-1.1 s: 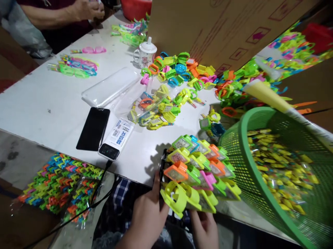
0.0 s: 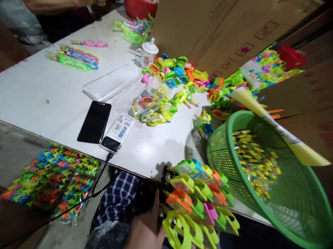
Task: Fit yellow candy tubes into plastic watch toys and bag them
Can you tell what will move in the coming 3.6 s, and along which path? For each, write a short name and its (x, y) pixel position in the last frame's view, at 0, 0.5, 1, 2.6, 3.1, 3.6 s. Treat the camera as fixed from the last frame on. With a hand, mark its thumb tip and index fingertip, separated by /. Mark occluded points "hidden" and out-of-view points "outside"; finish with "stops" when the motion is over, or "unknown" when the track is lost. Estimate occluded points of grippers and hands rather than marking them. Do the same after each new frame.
black rack filled with colorful watch toys: (194, 201) outside (178, 200) (175, 164) (185, 177) outside
green watch toy: hidden hidden hidden hidden (303, 148) (212, 248)
left hand: (162, 224)/(154, 190) outside/(171, 205) (143, 187)/(142, 174) (154, 160)/(158, 142) (152, 170)/(149, 150) (174, 232)/(178, 219)
right hand: (187, 229)/(187, 224) (192, 233)/(189, 224) (175, 193)/(179, 172) unknown

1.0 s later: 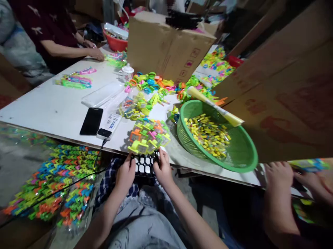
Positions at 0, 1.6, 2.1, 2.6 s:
black rack filled with colorful watch toys: (147, 146) (151, 136) (153, 137) (166, 143)
green watch toy: hidden hidden (189, 103) (168, 167)
left hand: (133, 159)/(133, 155) (142, 145)/(142, 131) (140, 150)/(134, 133) (153, 176)/(157, 172)

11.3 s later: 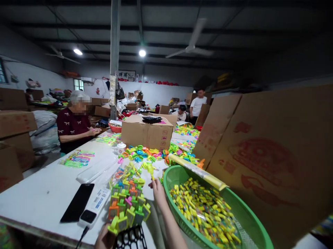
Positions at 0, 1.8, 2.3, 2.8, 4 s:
black rack filled with colorful watch toys: (129, 214) (130, 200) (130, 200) (130, 201) (124, 206)
yellow watch toy: hidden outside (152, 232) (132, 221) (106, 231)
left hand: (118, 225)/(117, 224) outside outside (123, 224)/(126, 215) outside/(104, 245)
right hand: (153, 178)/(149, 181) outside (135, 242)/(135, 238) (127, 234)/(124, 229) (107, 245)/(106, 243)

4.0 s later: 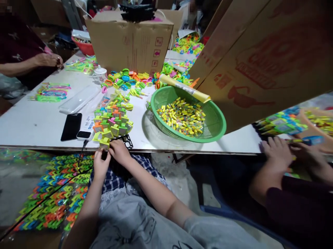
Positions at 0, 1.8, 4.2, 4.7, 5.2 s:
black rack filled with colorful watch toys: (113, 127) (125, 132) (116, 123) stops
right hand: (108, 148)/(108, 148) (143, 156)/(137, 151) unknown

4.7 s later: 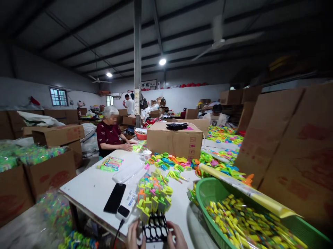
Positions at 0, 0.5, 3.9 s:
right hand: (171, 228)/(166, 221) (156, 217)/(154, 216) unknown

